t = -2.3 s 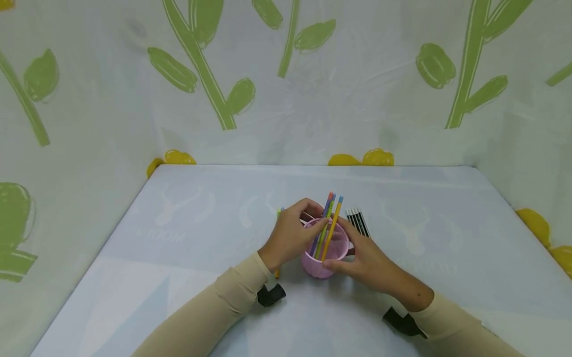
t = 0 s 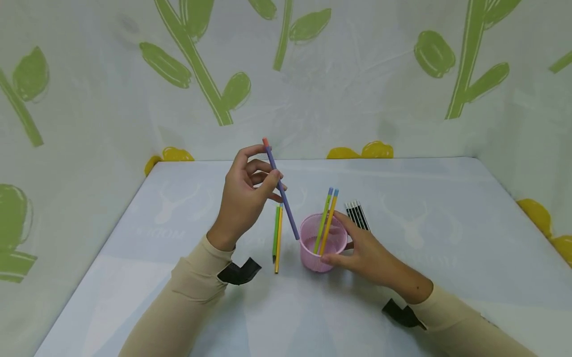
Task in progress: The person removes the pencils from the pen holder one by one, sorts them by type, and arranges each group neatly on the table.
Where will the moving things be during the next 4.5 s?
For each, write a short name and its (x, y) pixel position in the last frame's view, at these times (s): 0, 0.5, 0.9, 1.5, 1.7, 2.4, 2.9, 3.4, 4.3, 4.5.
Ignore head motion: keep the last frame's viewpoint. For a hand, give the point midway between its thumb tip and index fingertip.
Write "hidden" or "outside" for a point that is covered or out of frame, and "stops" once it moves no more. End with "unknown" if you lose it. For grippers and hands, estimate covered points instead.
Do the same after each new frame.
purple pencil with pink eraser: (282, 189) (274, 196) (270, 207) (271, 218) (270, 226) (270, 237) (271, 239) (271, 238) (271, 239) (268, 270)
left hand: (273, 161) (266, 165) (268, 175) (273, 186) (274, 195) (274, 211) (275, 214) (276, 214) (275, 211) (273, 202)

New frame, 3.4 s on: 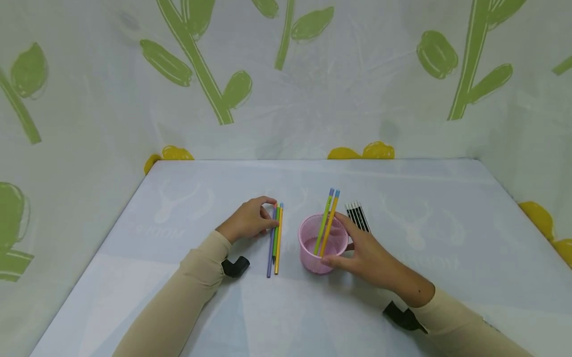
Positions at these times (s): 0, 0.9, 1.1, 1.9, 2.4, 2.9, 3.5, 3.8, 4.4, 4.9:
purple pencil with pink eraser: (272, 239) (271, 240) (269, 271) stops
left hand: (276, 214) (276, 211) (274, 202) (307, 194) (325, 208) (326, 216) (325, 217) (325, 217) (324, 216) (321, 212)

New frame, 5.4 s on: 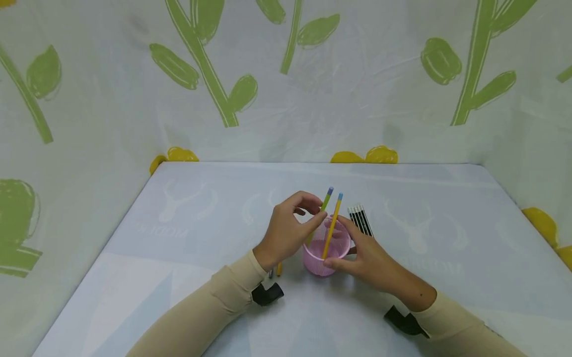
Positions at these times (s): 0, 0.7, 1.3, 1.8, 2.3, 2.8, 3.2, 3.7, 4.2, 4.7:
lime green pencil with purple eraser: (319, 217) (297, 193) (271, 185) (273, 197) (273, 214) (272, 231) (273, 238) stops
left hand: (323, 210) (294, 180) (264, 157) (271, 167) (274, 187) (276, 206) (275, 212) stops

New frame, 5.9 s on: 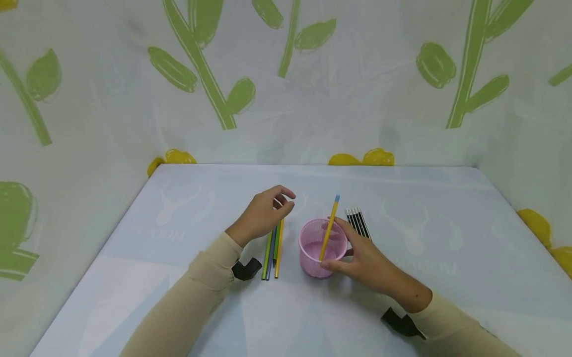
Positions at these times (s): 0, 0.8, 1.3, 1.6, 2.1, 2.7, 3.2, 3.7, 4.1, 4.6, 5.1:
yellow pencil with blue eraser: (329, 228) (329, 228) (329, 228) (327, 227) (325, 227) (324, 226) (323, 226) (323, 225) (322, 225) (315, 211) (291, 194)
left hand: (293, 201) (332, 205) (333, 210) (332, 210) (329, 209) (327, 202) (327, 202) (327, 202) (326, 200) (310, 184) (279, 160)

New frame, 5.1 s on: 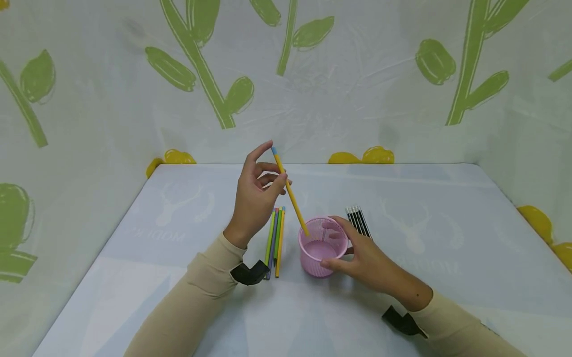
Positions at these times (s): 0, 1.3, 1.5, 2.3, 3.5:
yellow pencil with blue eraser: (290, 192) (273, 205) (272, 210) (267, 229) (267, 240)
left hand: (278, 158) (271, 173) (273, 180) (271, 204) (272, 213)

